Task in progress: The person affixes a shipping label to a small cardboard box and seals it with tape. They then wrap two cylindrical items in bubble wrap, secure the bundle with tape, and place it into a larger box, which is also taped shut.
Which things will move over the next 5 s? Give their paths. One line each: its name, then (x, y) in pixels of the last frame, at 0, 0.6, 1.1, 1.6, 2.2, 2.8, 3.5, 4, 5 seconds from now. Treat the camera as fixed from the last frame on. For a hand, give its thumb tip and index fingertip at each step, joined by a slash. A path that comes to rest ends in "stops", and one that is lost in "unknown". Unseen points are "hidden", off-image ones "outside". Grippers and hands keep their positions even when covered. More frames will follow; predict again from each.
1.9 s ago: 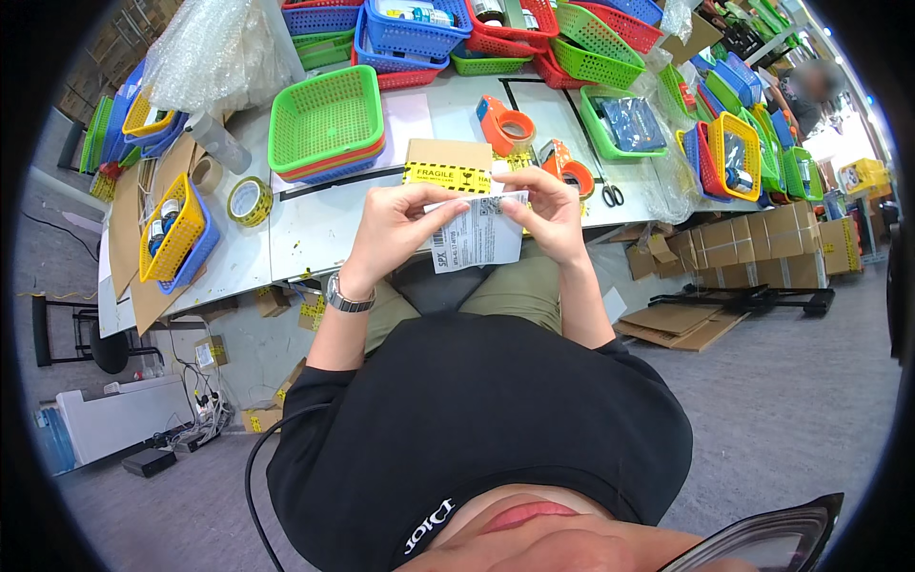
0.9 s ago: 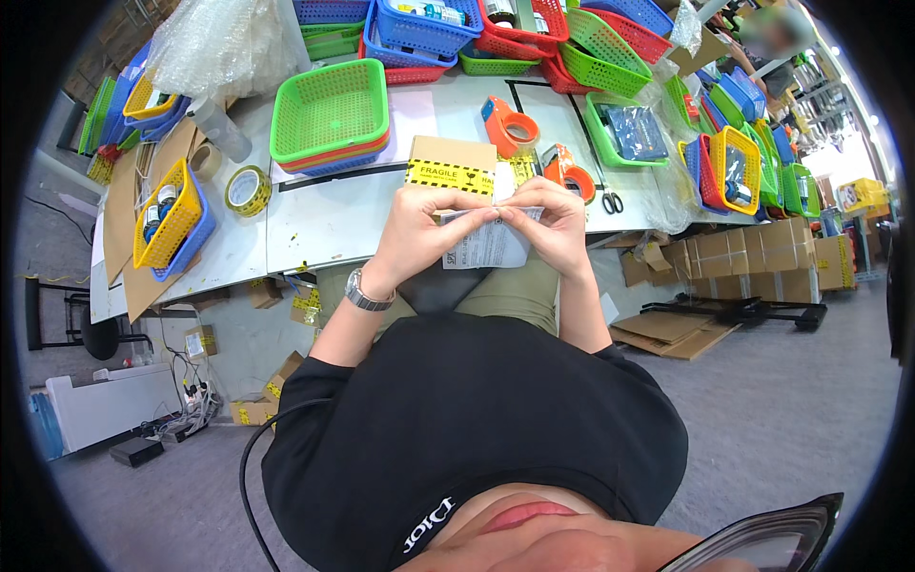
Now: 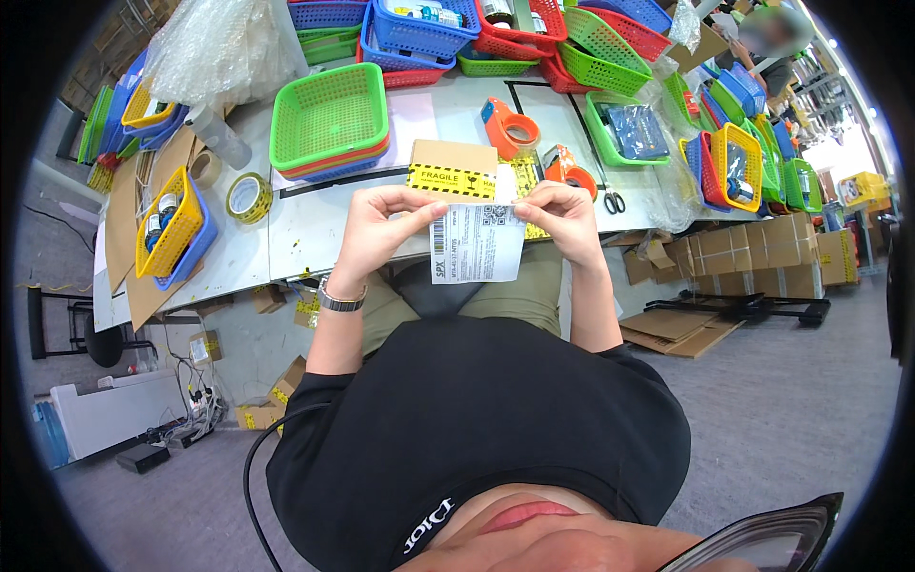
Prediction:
printed white shipping label: (476, 245) (467, 277) (456, 180) stops
small cardboard box with yellow fragile tape: (452, 170) (452, 170) (448, 192) (456, 194) stops
folded white paper slip: (505, 182) (505, 182) (505, 182) (505, 182) (505, 182) (505, 182) (515, 216) (482, 240) (470, 235)
left hand: (437, 209)/(439, 205) (466, 248)/(455, 245) (441, 216)/(419, 212) (441, 206)/(439, 172) (437, 216)/(442, 179) (434, 214)/(437, 176) (409, 228)/(405, 205) (472, 225)/(467, 200) (458, 237)/(462, 216)
right hand: (518, 211)/(518, 209) (491, 244)/(491, 238) (487, 184)/(492, 188) (493, 201)/(500, 209) (483, 211)/(480, 176) (506, 193)/(514, 161) (524, 250)/(518, 229) (470, 277)/(478, 242) (490, 216)/(485, 210)

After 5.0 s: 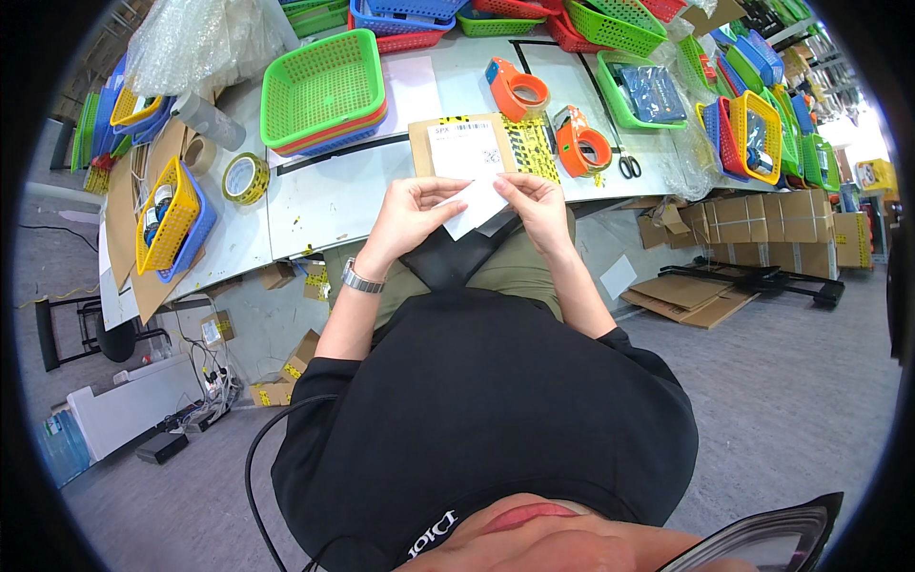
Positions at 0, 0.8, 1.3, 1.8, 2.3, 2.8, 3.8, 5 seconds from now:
folded white paper slip: (475, 206) (455, 248) (460, 203) (455, 173) stops
left hand: (463, 206)/(467, 184) (461, 207)/(464, 203) (432, 166)/(445, 150) (443, 182)/(442, 152) stops
right hand: (498, 183)/(492, 176) (472, 213)/(471, 216) (487, 182)/(488, 186) (482, 183)/(485, 171) stops

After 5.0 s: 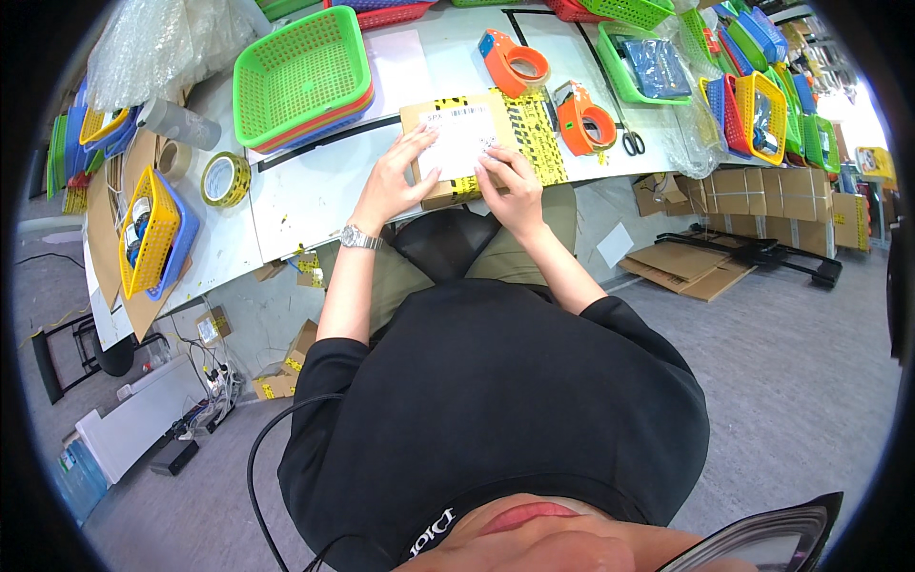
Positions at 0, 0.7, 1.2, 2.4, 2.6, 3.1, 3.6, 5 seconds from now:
orange tape dispenser with blue plate: (513, 64) (513, 64) (513, 64) (525, 175) (519, 179) (613, 162) (583, 146) (554, 160)
left hand: (436, 170)/(437, 134) (438, 172)/(437, 137) (374, 164)/(346, 139) (423, 173)/(445, 136) (462, 153)/(468, 173) (323, 165)/(329, 182) (372, 160)/(368, 179) (405, 178)/(360, 157)
right hand: (481, 170)/(484, 162) (478, 171)/(482, 160) (536, 88)/(544, 76) (535, 192)/(534, 138) (539, 189)/(530, 142) (633, 186)/(622, 136) (600, 167)/(585, 128) (575, 174)/(555, 138)

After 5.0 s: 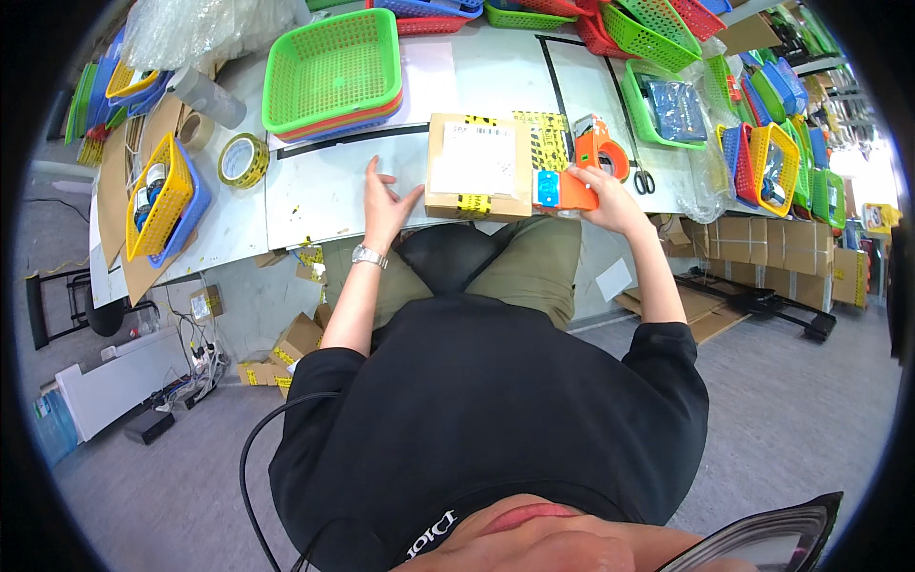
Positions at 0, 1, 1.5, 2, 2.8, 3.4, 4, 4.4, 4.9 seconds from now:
small cardboard box with yellow fragile tape: (479, 166) (456, 168) (460, 175) (460, 173) (460, 173) (460, 173) (455, 180) (457, 173) (448, 167)
orange tape dispenser with blue plate: (566, 190) (593, 230) (581, 206) (526, 208) (574, 201) (551, 205) (584, 238) (584, 221) (587, 235)
left hand: (420, 187)/(379, 160) (496, 210)/(495, 139) (481, 174)/(472, 132) (485, 180)/(486, 192) (388, 137)/(372, 152) (408, 158)/(381, 133) (489, 241)/(513, 187) (493, 215)/(514, 180) (480, 210)/(496, 184)
right hand: (584, 206)/(570, 168) (560, 254)/(556, 239) (592, 237)/(586, 182) (553, 234)/(520, 188) (592, 230)/(569, 180) (564, 230)/(545, 185) (599, 266)/(576, 222) (550, 238)/(542, 214) (599, 255)/(590, 215)

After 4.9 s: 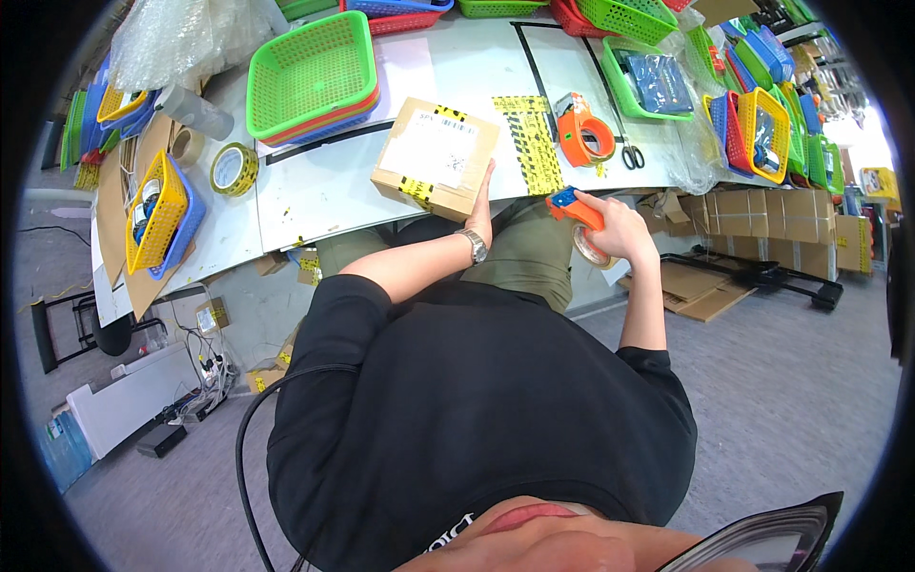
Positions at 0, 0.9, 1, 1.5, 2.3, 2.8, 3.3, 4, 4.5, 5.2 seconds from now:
orange tape dispenser with blue plate: (579, 214) (571, 176) (570, 180) (524, 174) (565, 177) (541, 178) (539, 174) (560, 204) (525, 114) (522, 118)
left hand: (470, 198)/(485, 171) (488, 157)/(479, 125) (475, 130)/(478, 129) (481, 142)/(483, 152) (393, 117)/(376, 127) (401, 121)/(400, 127) (387, 141)/(387, 123) (477, 169)/(482, 131) (417, 153)/(407, 113) (349, 159)/(360, 136)
right hand: (592, 233)/(580, 193) (579, 205)/(579, 147) (578, 209)/(576, 151) (550, 210)/(524, 153) (580, 202)/(564, 159) (551, 199)/(534, 163) (552, 196)/(531, 160) (553, 191)/(552, 180) (496, 133)/(507, 103) (486, 133)/(490, 110)

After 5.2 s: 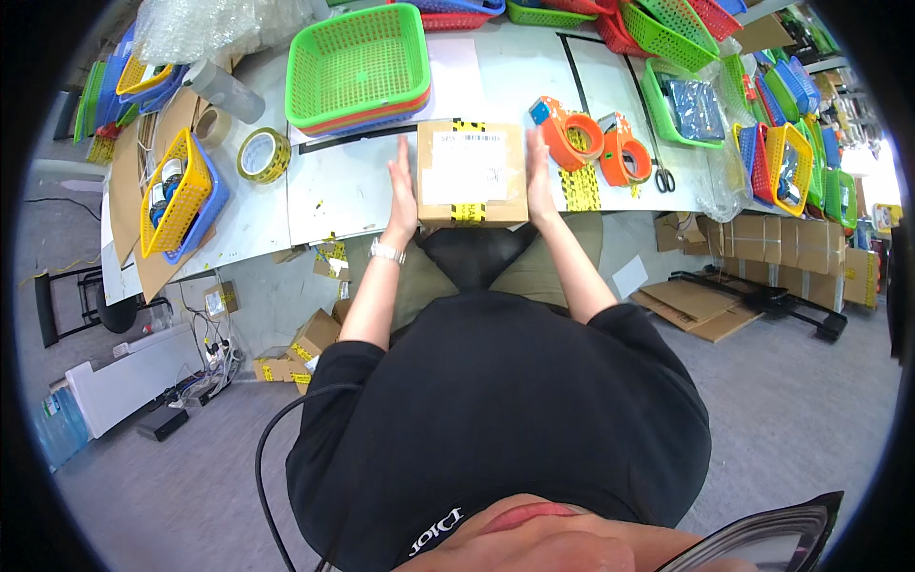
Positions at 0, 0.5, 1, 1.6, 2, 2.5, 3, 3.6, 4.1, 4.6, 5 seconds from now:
printed white shipping label: (470, 164) (470, 164) (470, 164) (443, 194) (256, 336) hidden hidden (316, 374) stops
small cardboard box with yellow fragile tape: (470, 172) (469, 176) (467, 175) (452, 200) (278, 323) (326, 350) stops
folded white paper slip: (455, 186) (455, 186) (455, 186) (434, 223) hidden hidden hidden hidden hidden hidden hidden
yellow basket with two bottles: (173, 193) (173, 193) (173, 193) (173, 193) (173, 193) (173, 193) (172, 191) (235, 233) (451, 217) (435, 140) (434, 127)
left hand: (392, 161)/(402, 137) (467, 228)/(470, 196) (408, 183)/(388, 141) (393, 192)/(418, 176) (257, 355)/(271, 332) (231, 282)/(230, 285) (204, 183)/(174, 200) (262, 327)/(217, 329) (383, 304)/(346, 214) (343, 185)/(339, 161) (401, 183)/(375, 161)
right hand: (533, 148)/(536, 124) (502, 189)/(526, 144) (546, 148)/(547, 128) (481, 188)/(480, 130) (443, 207)/(432, 177) (476, 205)/(468, 188) (487, 219)/(477, 204) (489, 155)/(466, 138) (519, 142)/(504, 135) (552, 136)/(549, 114) (552, 135)/(549, 115)

